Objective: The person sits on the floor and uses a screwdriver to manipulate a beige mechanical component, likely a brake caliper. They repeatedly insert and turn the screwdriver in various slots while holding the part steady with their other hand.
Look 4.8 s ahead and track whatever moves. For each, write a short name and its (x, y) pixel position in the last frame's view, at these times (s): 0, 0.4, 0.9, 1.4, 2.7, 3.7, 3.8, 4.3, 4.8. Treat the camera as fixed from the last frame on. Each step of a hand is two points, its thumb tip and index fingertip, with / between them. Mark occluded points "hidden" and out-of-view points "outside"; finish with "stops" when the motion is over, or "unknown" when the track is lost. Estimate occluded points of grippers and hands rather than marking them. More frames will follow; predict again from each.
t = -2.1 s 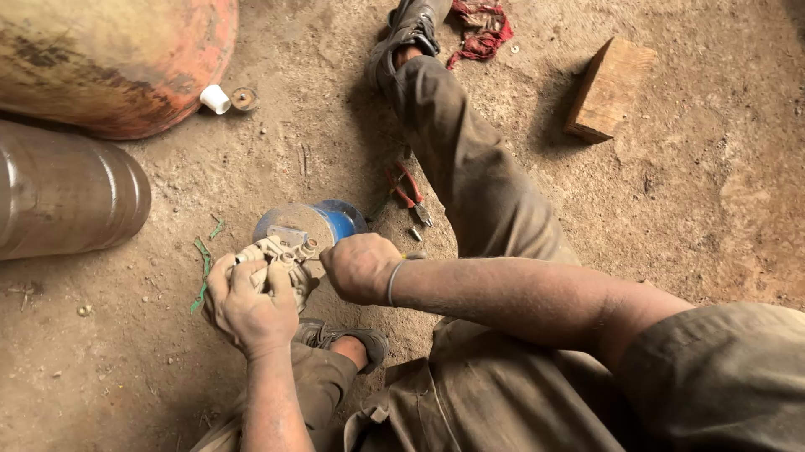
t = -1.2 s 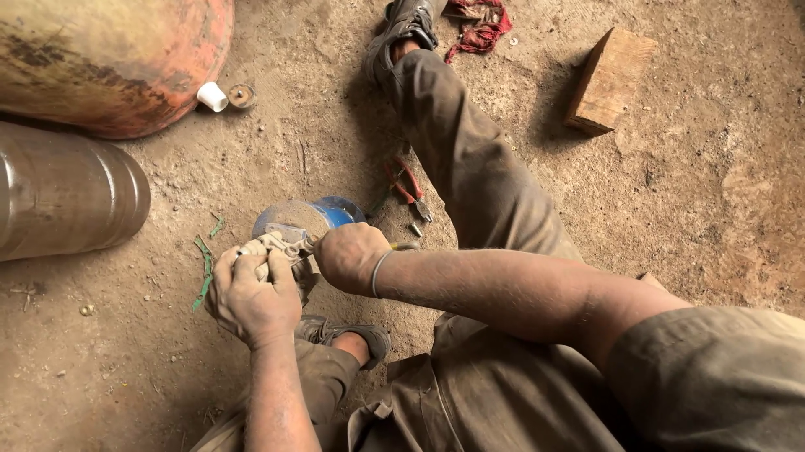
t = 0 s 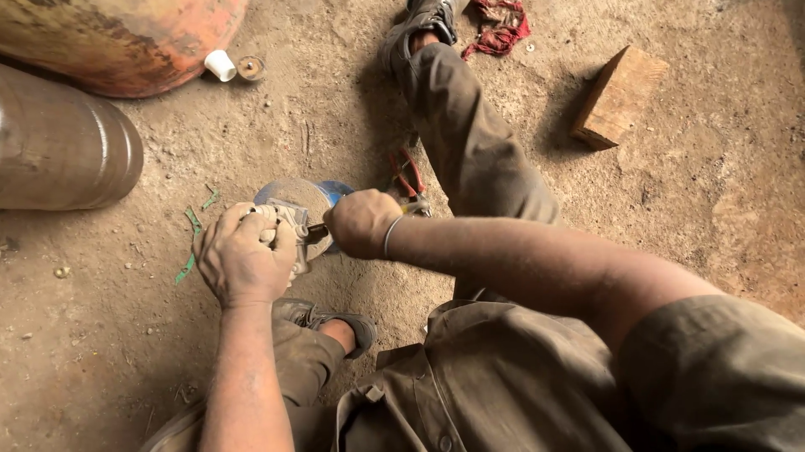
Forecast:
flat-bladed screwdriver tool: (355, 218) (357, 230) (358, 236) (355, 236) (388, 206) (357, 209) (351, 218) (364, 199) (357, 205)
right hand: (343, 233)/(342, 232) (348, 245)/(348, 247) (339, 250)/(348, 264) (347, 247)/(358, 252) (357, 192)/(380, 222) (343, 224)/(354, 227) (357, 232)/(373, 236) (341, 208)/(354, 211) (331, 218)/(347, 221)

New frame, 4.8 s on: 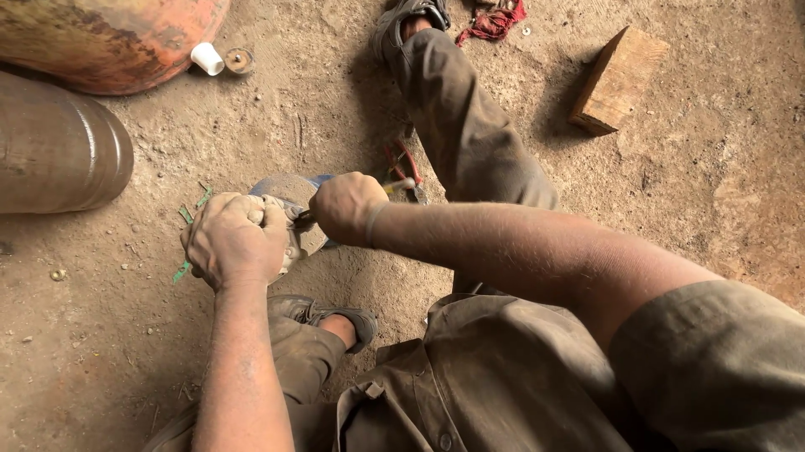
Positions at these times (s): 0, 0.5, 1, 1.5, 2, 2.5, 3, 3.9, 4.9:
flat-bladed screwdriver tool: (352, 201) (357, 199) (354, 207) (347, 218) (344, 231) (337, 229) (374, 209) (349, 225) (337, 227)
left hand: (269, 211)/(265, 218) (275, 212)/(266, 212) (273, 211)/(273, 225) (269, 215)/(271, 219) (260, 214)/(259, 225) (261, 212)/(259, 217) (276, 212)/(272, 214) (263, 214)/(262, 220) (252, 205)/(255, 227)
right hand: (327, 215)/(343, 218) (332, 202)/(354, 217) (336, 224)/(346, 227) (356, 234)/(376, 223) (339, 241)/(353, 249) (345, 243)/(354, 247) (356, 206)/(357, 207) (341, 218)/(365, 245) (336, 228)/(347, 248)

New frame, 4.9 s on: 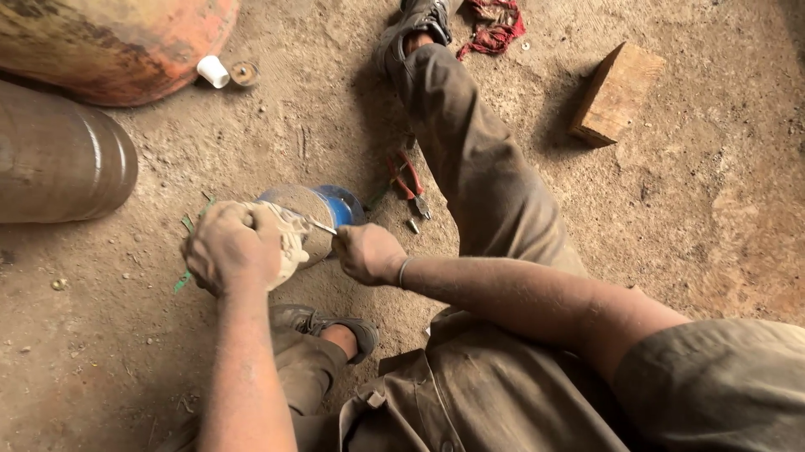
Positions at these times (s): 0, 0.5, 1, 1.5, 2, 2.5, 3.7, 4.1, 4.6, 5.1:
beige mechanical component: (272, 239) (263, 245) (254, 246) (254, 248) (252, 243) stops
flat-bladed screwdriver tool: (337, 232) (328, 227) (326, 230) (324, 226) (345, 229) (348, 213) (393, 206) (359, 212) (360, 208) (336, 204)
left hand: (254, 212)/(256, 233) (236, 210)/(240, 234) (229, 202)/(236, 216) (228, 203)/(240, 218) (230, 198)/(234, 221) (232, 195)/(230, 197) (238, 194)/(229, 196) (238, 198)/(233, 195) (239, 197)/(232, 192) (233, 199)/(226, 201)
right hand: (336, 234)/(346, 253) (333, 240)/(337, 244) (336, 248)/(338, 246) (323, 235)/(338, 242) (342, 234)/(357, 239) (337, 214)/(358, 222) (380, 227)/(399, 225) (327, 225)/(355, 223) (334, 217)/(357, 219) (333, 216)/(345, 219)

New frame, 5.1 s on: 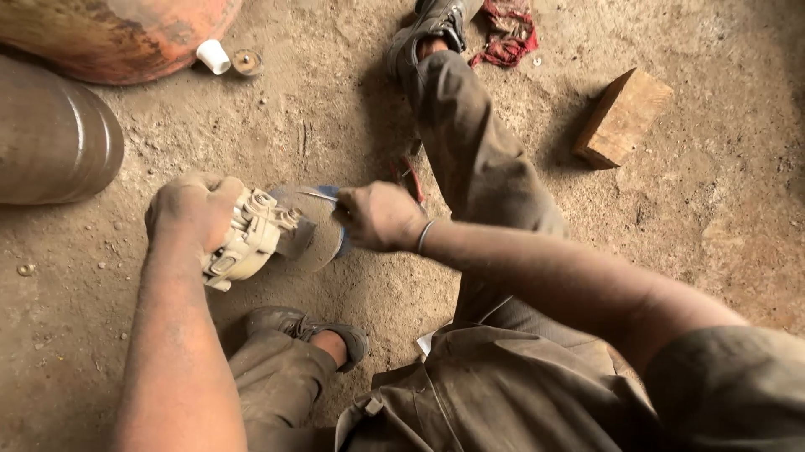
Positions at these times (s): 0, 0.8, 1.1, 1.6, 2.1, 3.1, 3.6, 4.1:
beige mechanical component: (244, 232) (263, 235) (260, 234) (260, 239) (260, 238) (259, 260) (258, 255) (255, 255)
flat-bladed screwdriver tool: (340, 201) (345, 200) (349, 199) (325, 207) (339, 196) (321, 222) (322, 241) (369, 224)
left hand: (233, 187)/(224, 188) (244, 199)/(242, 222) (240, 199)/(239, 223) (239, 199)/(234, 228) (243, 205)/(241, 232) (263, 257)/(258, 263) (266, 251)/(257, 257) (240, 246)/(238, 252)
right hand: (336, 212)/(347, 217) (329, 208)/(343, 205) (333, 220)/(332, 216) (308, 228)/(310, 228) (336, 202)/(332, 197) (295, 227)/(315, 235) (309, 246)/(325, 247) (381, 240)/(375, 228)

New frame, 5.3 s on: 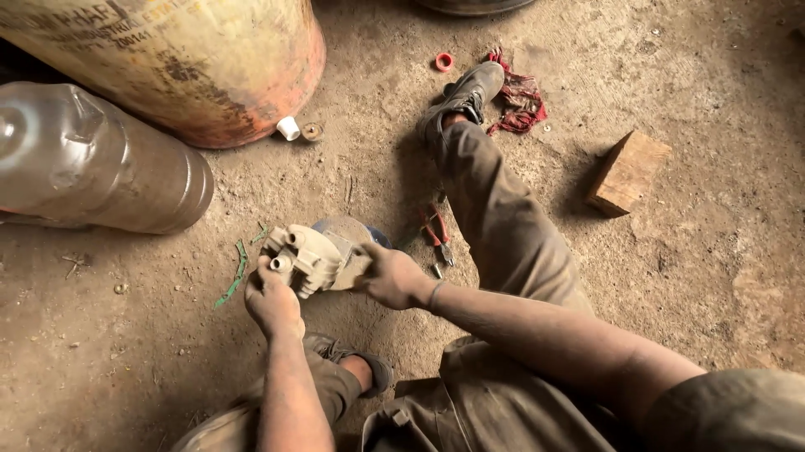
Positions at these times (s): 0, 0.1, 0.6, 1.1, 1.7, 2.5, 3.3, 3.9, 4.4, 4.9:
beige mechanical component: (302, 259) (304, 257) (307, 251) (203, 358) (239, 332) (285, 297) (280, 295) (287, 282) (295, 278) (294, 279)
flat-bladed screwdriver tool: (374, 261) (396, 279) (413, 290) (354, 356) (345, 321) (332, 272) (314, 272) (329, 272) (320, 278) (329, 278)
left hand: (260, 259)/(272, 258) (267, 256)/(277, 260) (325, 257)/(283, 249) (312, 263)/(273, 252) (306, 295)/(261, 284) (315, 318)/(258, 320) (316, 313)/(266, 316) (319, 311)/(268, 299) (318, 310)/(267, 286) (316, 307)/(267, 280)
right hand: (359, 283)/(359, 251) (382, 298)/(381, 271) (419, 322)/(412, 301) (367, 377)/(353, 352) (353, 364)/(329, 324) (378, 308)/(342, 263) (354, 308)/(308, 268) (358, 291)/(317, 250) (358, 299)/(311, 263) (356, 298)/(314, 258)

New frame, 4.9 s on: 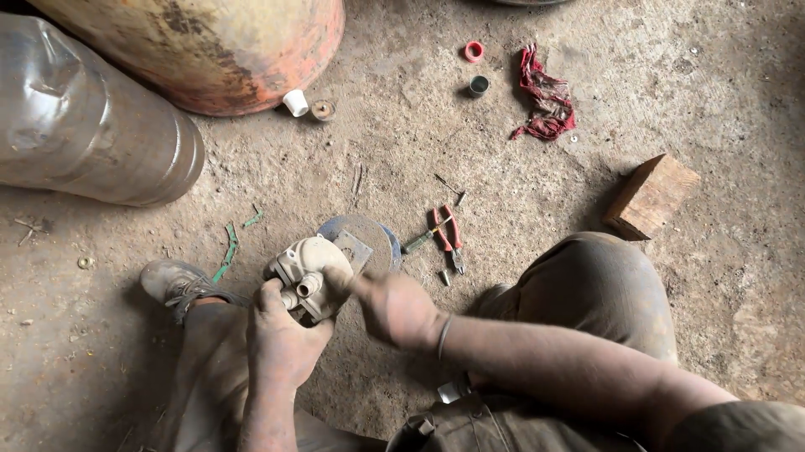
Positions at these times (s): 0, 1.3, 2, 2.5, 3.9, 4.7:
flat-bladed screwdriver tool: (346, 280) (337, 267) (335, 247) (334, 243) (319, 256) (318, 262)
right hand: (373, 303)/(332, 258) (366, 298)/(330, 252) (346, 269)/(332, 244) (343, 260)/(336, 244) (340, 268)/(336, 266) (354, 283)/(329, 251)

